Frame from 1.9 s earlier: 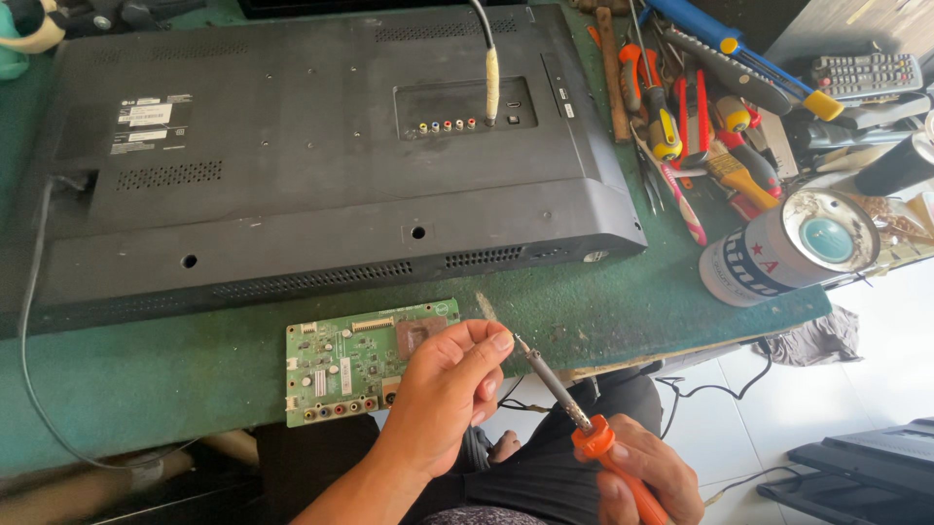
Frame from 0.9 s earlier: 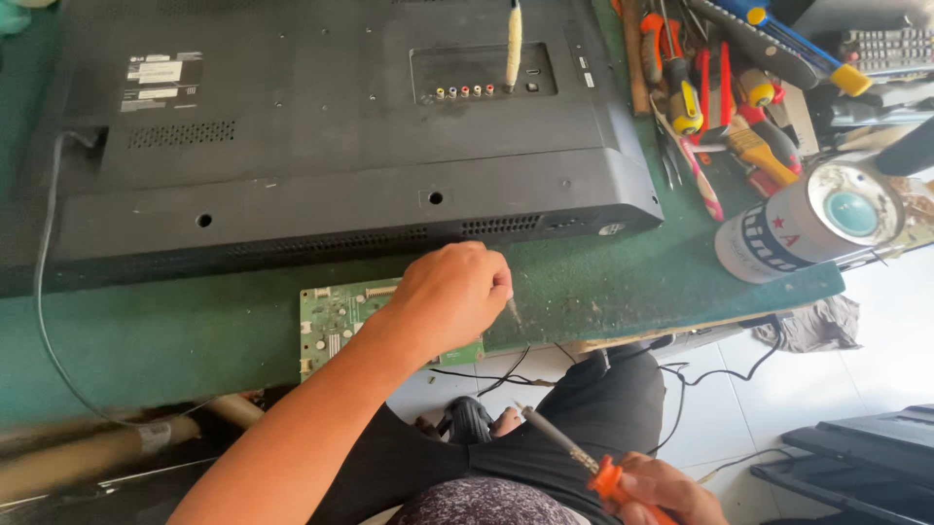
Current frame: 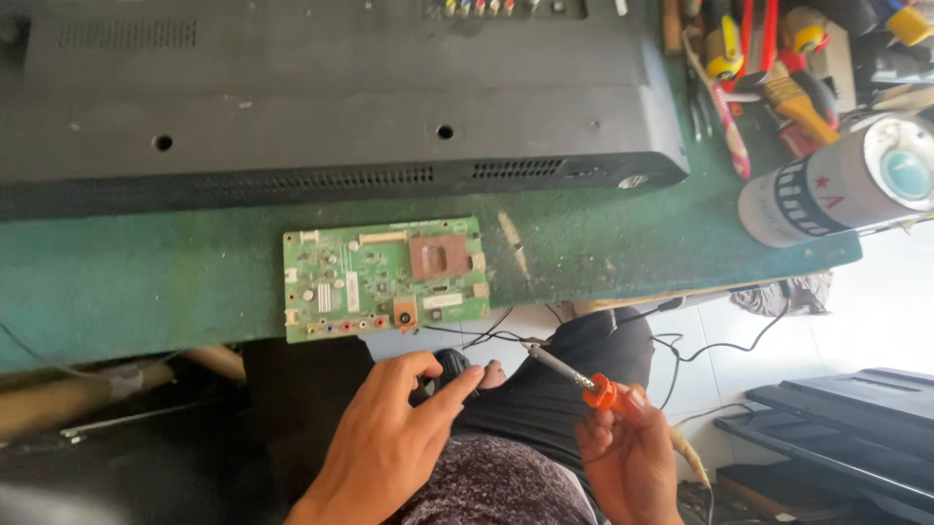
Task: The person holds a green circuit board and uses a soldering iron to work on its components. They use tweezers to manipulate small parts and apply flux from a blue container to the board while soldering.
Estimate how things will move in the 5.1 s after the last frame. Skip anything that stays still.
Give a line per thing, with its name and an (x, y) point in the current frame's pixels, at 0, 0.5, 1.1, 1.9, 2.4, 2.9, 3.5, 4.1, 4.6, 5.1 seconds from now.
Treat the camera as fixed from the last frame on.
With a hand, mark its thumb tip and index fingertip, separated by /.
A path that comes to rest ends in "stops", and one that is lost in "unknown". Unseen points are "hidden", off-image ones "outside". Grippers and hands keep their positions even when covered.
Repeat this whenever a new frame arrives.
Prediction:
orange-handled soldering iron: (600, 392) (591, 429) (579, 453) (658, 458) (668, 452) (671, 406) (561, 335) (597, 308) (595, 338) (566, 337)
tiny electronic component: hidden hidden hidden hidden hidden hidden (506, 381) (522, 381) (517, 396) hidden
left hand: (441, 411)/(475, 371) (450, 419)/(457, 368) (438, 413)/(429, 355) (503, 279)/(502, 284) (487, 252)/(501, 258) (502, 291)/(508, 301) (496, 395)/(479, 362) (506, 404)/(504, 386) (513, 412)/(513, 399) (426, 381)/(431, 374)
right hand: (628, 406)/(621, 414) (623, 459)/(621, 440) (582, 495)/(598, 485) (685, 471)/(660, 479) (689, 459)/(666, 475) (700, 430)/(642, 410) (523, 394)/(566, 396) (534, 397)/(622, 371) (527, 406)/(612, 388) (493, 387)/(557, 388)

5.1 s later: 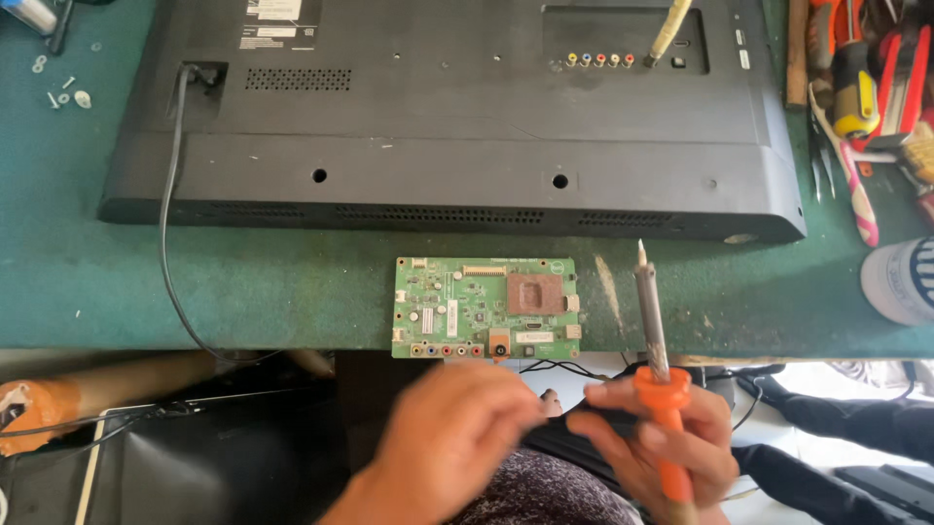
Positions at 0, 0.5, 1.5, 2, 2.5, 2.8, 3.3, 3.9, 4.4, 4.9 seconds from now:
orange-handled soldering iron: (663, 391) (629, 348) (625, 358) (623, 361) (626, 369) (628, 370) (630, 341) (615, 406) (688, 414) (701, 412)
green circuit board: (486, 309) (491, 311) (519, 313) (527, 311) (528, 307) (528, 307) (521, 324) (528, 337) (550, 329) (554, 334)
left hand: (528, 415)/(531, 408) (498, 378)/(492, 372) (517, 323)/(514, 325) (515, 324)/(513, 331) (517, 320)/(517, 326) (507, 319)/(508, 304) (486, 333)/(491, 316) (489, 345)/(493, 329) (523, 375)/(527, 360) (505, 355)/(521, 363)
right hand: (579, 426)/(653, 441) (577, 370)/(610, 386) (556, 391)/(608, 392) (562, 391)/(608, 399) (567, 394)/(615, 399) (572, 385)/(614, 397) (583, 370)/(617, 379) (544, 461)/(600, 446) (629, 439)/(674, 451) (644, 426)/(686, 449)

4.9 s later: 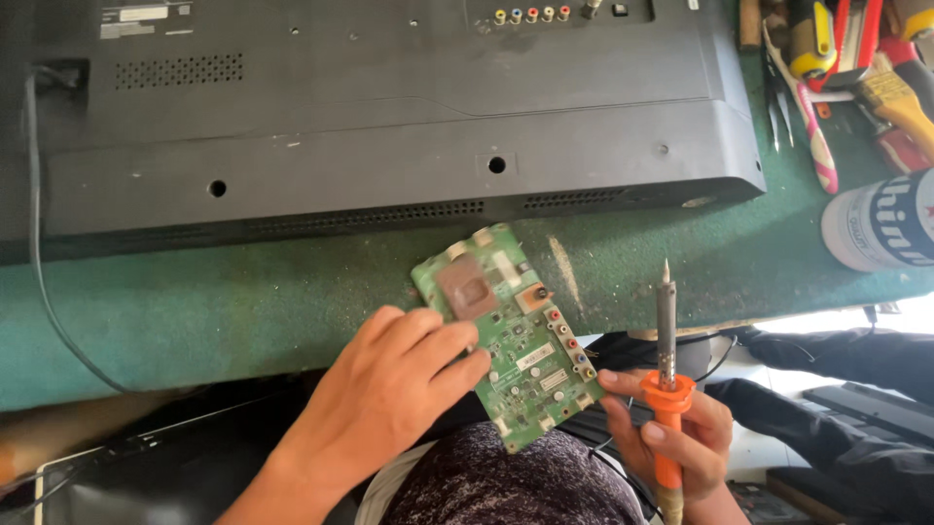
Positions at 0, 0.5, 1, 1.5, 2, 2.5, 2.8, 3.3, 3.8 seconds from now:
orange-handled soldering iron: (667, 394) (678, 322) (691, 377) (716, 368) (713, 394) (689, 383) stops
green circuit board: (506, 337) (511, 327) (526, 310) (545, 300) (545, 302) stops
left hand: (459, 363)/(475, 371) (521, 389)/(507, 374) (514, 341)/(502, 326) (511, 313)/(513, 325) (497, 312)/(504, 335) (503, 318)/(510, 335) (505, 319)/(510, 336) (504, 319)/(516, 328) (500, 320)/(514, 328)
right hand: (613, 412)/(653, 438) (608, 425)/(664, 372) (610, 406)/(672, 425) (631, 377)/(700, 404) (635, 406)/(701, 419) (625, 383)/(681, 404) (625, 384)/(682, 399) (626, 379)/(678, 402) (625, 391)/(680, 408)

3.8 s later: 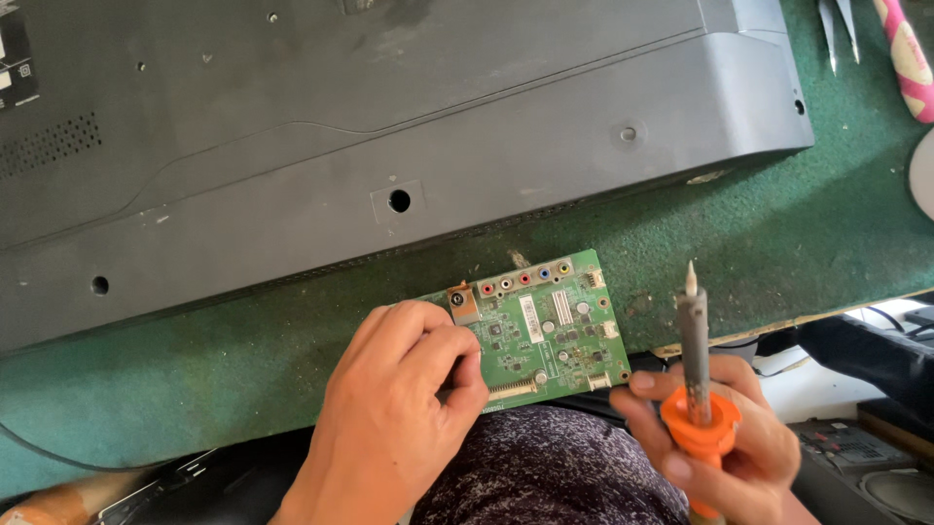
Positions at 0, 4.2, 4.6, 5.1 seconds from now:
orange-handled soldering iron: (700, 421) hidden (804, 475) (796, 439)
black tweezers: (838, 22) (380, 444) (429, 355) (441, 360)
left hand: (452, 361)/(464, 376) (450, 491)/(459, 440) (455, 383)/(464, 383) (455, 375)/(469, 361)

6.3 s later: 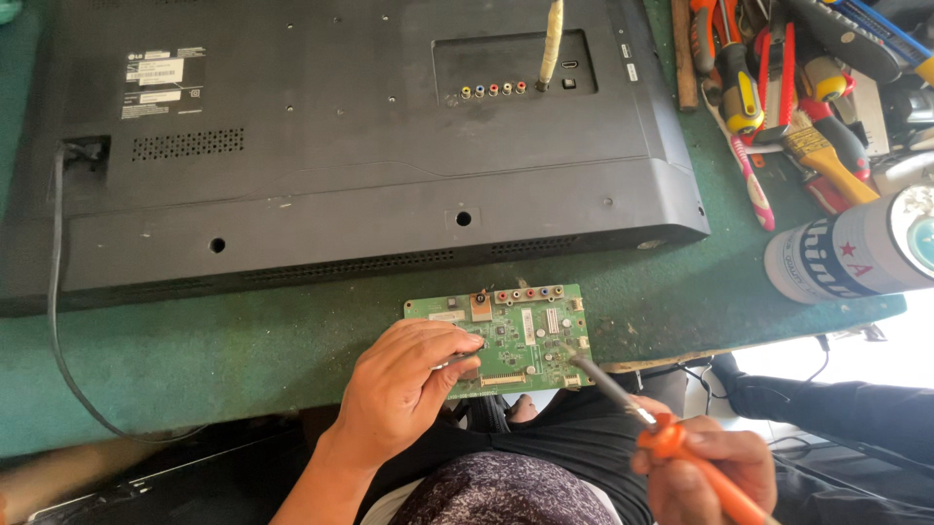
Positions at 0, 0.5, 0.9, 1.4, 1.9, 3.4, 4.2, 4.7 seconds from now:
orange-handled soldering iron: (661, 436) (602, 420) (589, 420) (585, 417) (588, 417) (573, 418) (573, 418) (601, 445)
left hand: (473, 368)/(475, 351) (472, 366)/(476, 346) (475, 364)/(475, 341) (453, 359)/(474, 344) (437, 352)/(475, 346) (452, 354)/(473, 348) (441, 353)/(473, 347) (443, 352)/(470, 350)
right hand: (686, 474)/(694, 455) (616, 447)/(618, 441) (605, 448)/(608, 434) (601, 441)/(602, 429) (603, 444)/(606, 433) (583, 445)/(588, 433) (581, 444)/(587, 433) (616, 467)/(610, 442)

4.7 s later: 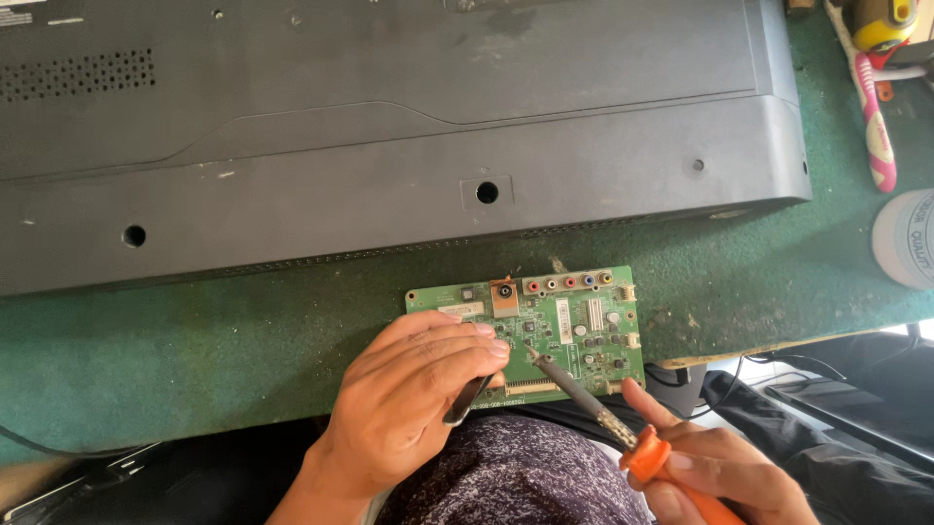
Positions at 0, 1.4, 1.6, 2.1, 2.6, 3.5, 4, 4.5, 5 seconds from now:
orange-handled soldering iron: (645, 456) (633, 465) (633, 464) (634, 465) (643, 460) (627, 454) (626, 454) (625, 453) (635, 460)
black tweezers: (468, 397) (474, 416) (474, 414) (471, 411) (476, 410) (461, 404) stops
left hand: (463, 371)/(497, 367) (490, 388)/(504, 377) (489, 387)/(505, 376) (488, 385)/(505, 372) (498, 394)/(511, 373) (468, 382)/(497, 373) (473, 385)/(497, 372) (463, 380)/(497, 372) (468, 378)/(498, 371)
right hand: (663, 482)/(657, 457) (654, 462)/(667, 507) (654, 460)/(667, 501) (665, 470)/(671, 459) (668, 485)/(684, 478) (639, 494)/(651, 468) (640, 494)/(652, 465) (639, 489)/(649, 459) (656, 488)/(659, 470)

